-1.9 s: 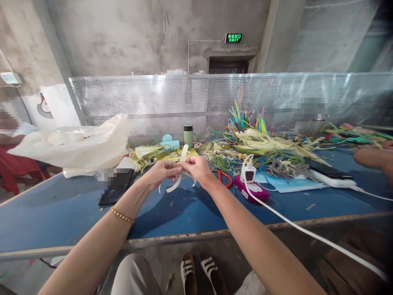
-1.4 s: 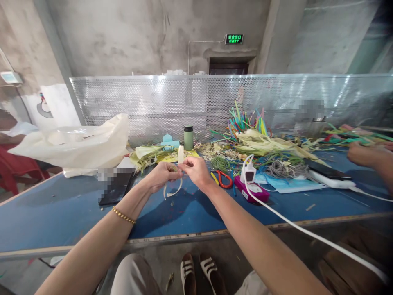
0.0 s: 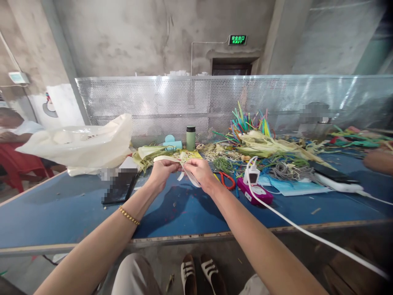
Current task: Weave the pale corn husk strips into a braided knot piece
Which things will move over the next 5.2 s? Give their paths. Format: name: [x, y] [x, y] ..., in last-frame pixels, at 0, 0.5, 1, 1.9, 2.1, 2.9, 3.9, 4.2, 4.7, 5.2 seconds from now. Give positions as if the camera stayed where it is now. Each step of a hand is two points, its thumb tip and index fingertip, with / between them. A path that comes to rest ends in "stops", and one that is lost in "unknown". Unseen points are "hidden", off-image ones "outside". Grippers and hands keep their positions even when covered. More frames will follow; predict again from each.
left hand: [183, 165]/[181, 164] [183, 170]/[182, 169] [185, 168]/[181, 169] [185, 169]/[182, 171] [183, 165]/[180, 169] [185, 167]/[183, 168] [182, 167]/[181, 169] [183, 168]/[183, 171] [186, 168]/[182, 173] [185, 166]/[182, 168]

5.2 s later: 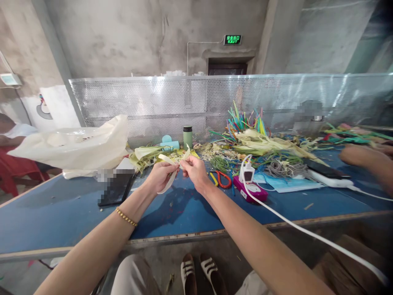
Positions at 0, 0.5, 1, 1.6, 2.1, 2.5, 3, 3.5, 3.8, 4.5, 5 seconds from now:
pale corn husk strip knot piece: [178, 165] [173, 164] [172, 164] [181, 174] [179, 171] [177, 168] [176, 167] [177, 168] [176, 162] stops
left hand: [182, 166]/[179, 168] [176, 163]/[173, 167] [176, 163]/[173, 168] [187, 179]/[183, 184] [182, 177]/[179, 180] [178, 169]/[178, 169] [179, 168]/[177, 168] [180, 167]/[178, 168] stops
right hand: [180, 161]/[183, 165] [178, 170]/[180, 163] [179, 166]/[181, 175] [180, 164]/[183, 173] [178, 163]/[179, 164] [178, 164]/[176, 166] [179, 166]/[174, 168] [186, 165]/[174, 167] [185, 161]/[181, 162] [180, 167]/[181, 172] [180, 168]/[181, 173]

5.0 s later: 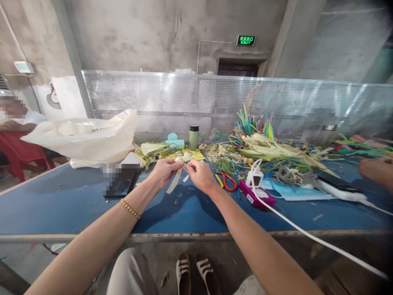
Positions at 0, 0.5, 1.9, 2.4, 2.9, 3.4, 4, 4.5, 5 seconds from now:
left hand: [187, 164]/[183, 164] [183, 162]/[178, 162] [189, 164]/[185, 166] [186, 161]/[184, 164] [187, 162]/[184, 166] [185, 164]/[180, 168] [182, 164]/[177, 167] [188, 170]/[185, 172] [188, 169]/[184, 173]
right hand: [187, 166]/[187, 172] [177, 171]/[177, 175] [186, 162]/[188, 165] [192, 161]/[188, 162] [189, 164]/[186, 166] [186, 167]/[189, 171] [186, 167]/[182, 164] [186, 163]/[189, 166] [186, 168]/[189, 169]

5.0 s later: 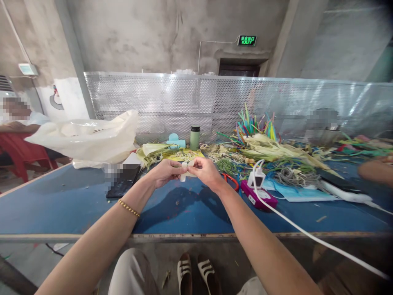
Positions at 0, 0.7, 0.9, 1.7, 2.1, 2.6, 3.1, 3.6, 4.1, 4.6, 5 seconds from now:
left hand: [189, 170]/[185, 173] [186, 171]/[183, 170] [184, 171]/[180, 170] [188, 172]/[184, 171] [188, 172]/[184, 172] [189, 175]/[180, 176] [188, 180]/[184, 178] [190, 184]/[181, 181] [191, 175]/[187, 171] [192, 176]/[191, 169] [193, 170]/[190, 173]
right hand: [187, 168]/[190, 169] [193, 166]/[194, 169] [195, 165]/[196, 166] [187, 164]/[186, 169] [191, 166]/[191, 169] [187, 169]/[191, 173] [183, 170]/[184, 172] [185, 164]/[185, 165] [188, 161]/[190, 162] [188, 161]/[190, 166] [186, 165]/[190, 169]

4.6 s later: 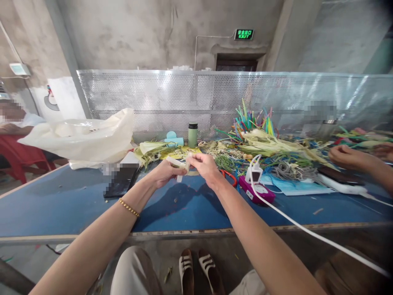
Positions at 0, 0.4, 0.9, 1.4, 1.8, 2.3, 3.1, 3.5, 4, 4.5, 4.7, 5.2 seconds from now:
pale corn husk strip knot piece: [185, 166] [186, 167] [187, 165] [179, 158] [181, 160] [181, 160] [183, 159] [181, 158] [186, 163] [187, 164] [188, 164] [185, 161]
left hand: [190, 173]/[189, 166] [191, 167]/[187, 170] [189, 166]/[187, 168] [182, 157]/[178, 159] [185, 159]/[182, 161] [184, 161]/[179, 159] [186, 160]/[184, 162] [183, 157]/[182, 160] [188, 164]/[186, 167] [191, 171]/[191, 164] [192, 175]/[191, 169] [189, 170]/[189, 162]
right hand: [186, 158]/[187, 163] [184, 162]/[187, 166] [186, 158]/[186, 160] [187, 157]/[189, 166] [183, 167]/[184, 172] [184, 169]/[184, 173] [187, 162]/[185, 165] [193, 161]/[190, 163] [188, 156]/[190, 162] [190, 156]/[192, 163] [190, 154]/[192, 162] [186, 157]/[192, 169]

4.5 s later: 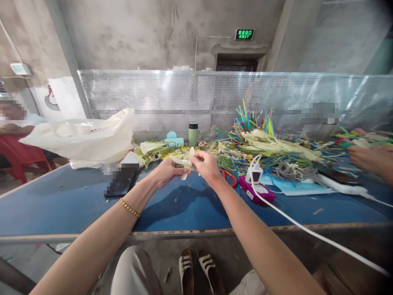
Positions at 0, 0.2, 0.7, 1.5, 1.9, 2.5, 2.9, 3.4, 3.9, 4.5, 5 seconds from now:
left hand: [192, 171]/[192, 165] [192, 175]/[192, 169] [190, 170]/[190, 162] [188, 171]/[188, 166] [186, 158]/[183, 161] [191, 171]/[185, 175] [193, 174]/[186, 179] [187, 163]/[185, 167] [189, 161]/[181, 172] [187, 160]/[178, 167] [185, 156]/[174, 164]
right hand: [190, 156]/[193, 163] [191, 155]/[193, 162] [187, 157]/[192, 169] [187, 161]/[188, 165] [184, 161]/[188, 167] [184, 165]/[185, 167] [183, 163]/[183, 165] [187, 160]/[187, 161] [190, 157]/[190, 161] [183, 165]/[186, 168] [183, 164]/[186, 168]

